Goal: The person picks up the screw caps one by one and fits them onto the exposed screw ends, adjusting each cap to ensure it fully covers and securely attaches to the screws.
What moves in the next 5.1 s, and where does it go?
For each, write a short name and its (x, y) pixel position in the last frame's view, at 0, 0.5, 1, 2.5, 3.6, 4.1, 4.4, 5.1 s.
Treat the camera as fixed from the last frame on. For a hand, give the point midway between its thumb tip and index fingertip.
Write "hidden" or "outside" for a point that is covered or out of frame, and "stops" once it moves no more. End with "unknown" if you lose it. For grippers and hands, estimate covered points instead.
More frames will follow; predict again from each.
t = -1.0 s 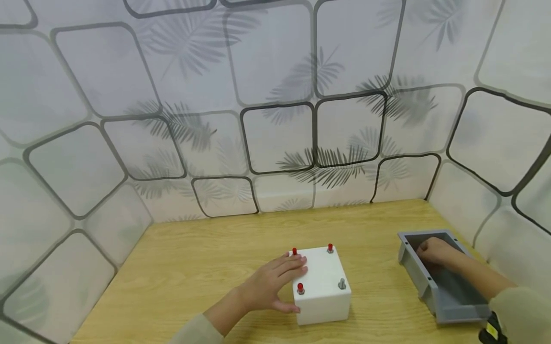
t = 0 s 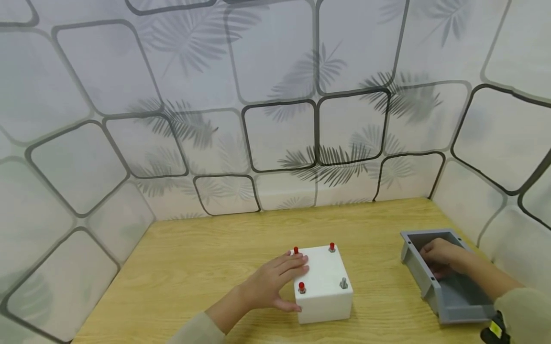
small red screw cap: hidden hidden hidden (427, 251) (418, 250) (410, 251) (406, 253) (395, 258)
right hand: (421, 261) (421, 260) (424, 259) (424, 250) (411, 248) (404, 248) (400, 249) (390, 253)

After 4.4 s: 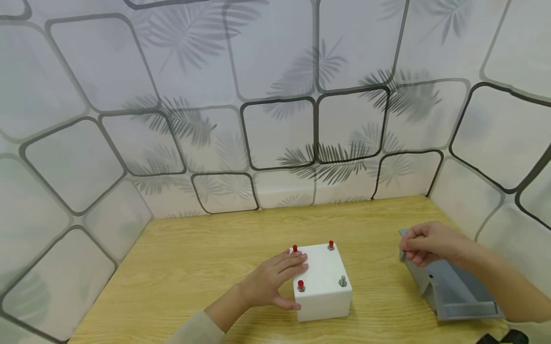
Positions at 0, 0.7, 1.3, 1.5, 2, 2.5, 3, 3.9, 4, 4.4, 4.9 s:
small red screw cap: (405, 251) (394, 256) (379, 257) (375, 258) (364, 261) (353, 266) (346, 271) (342, 277) (342, 278) hidden hidden
right hand: (399, 247) (389, 251) (377, 254) (372, 254) (361, 257) (350, 262) (342, 267) (340, 274) stops

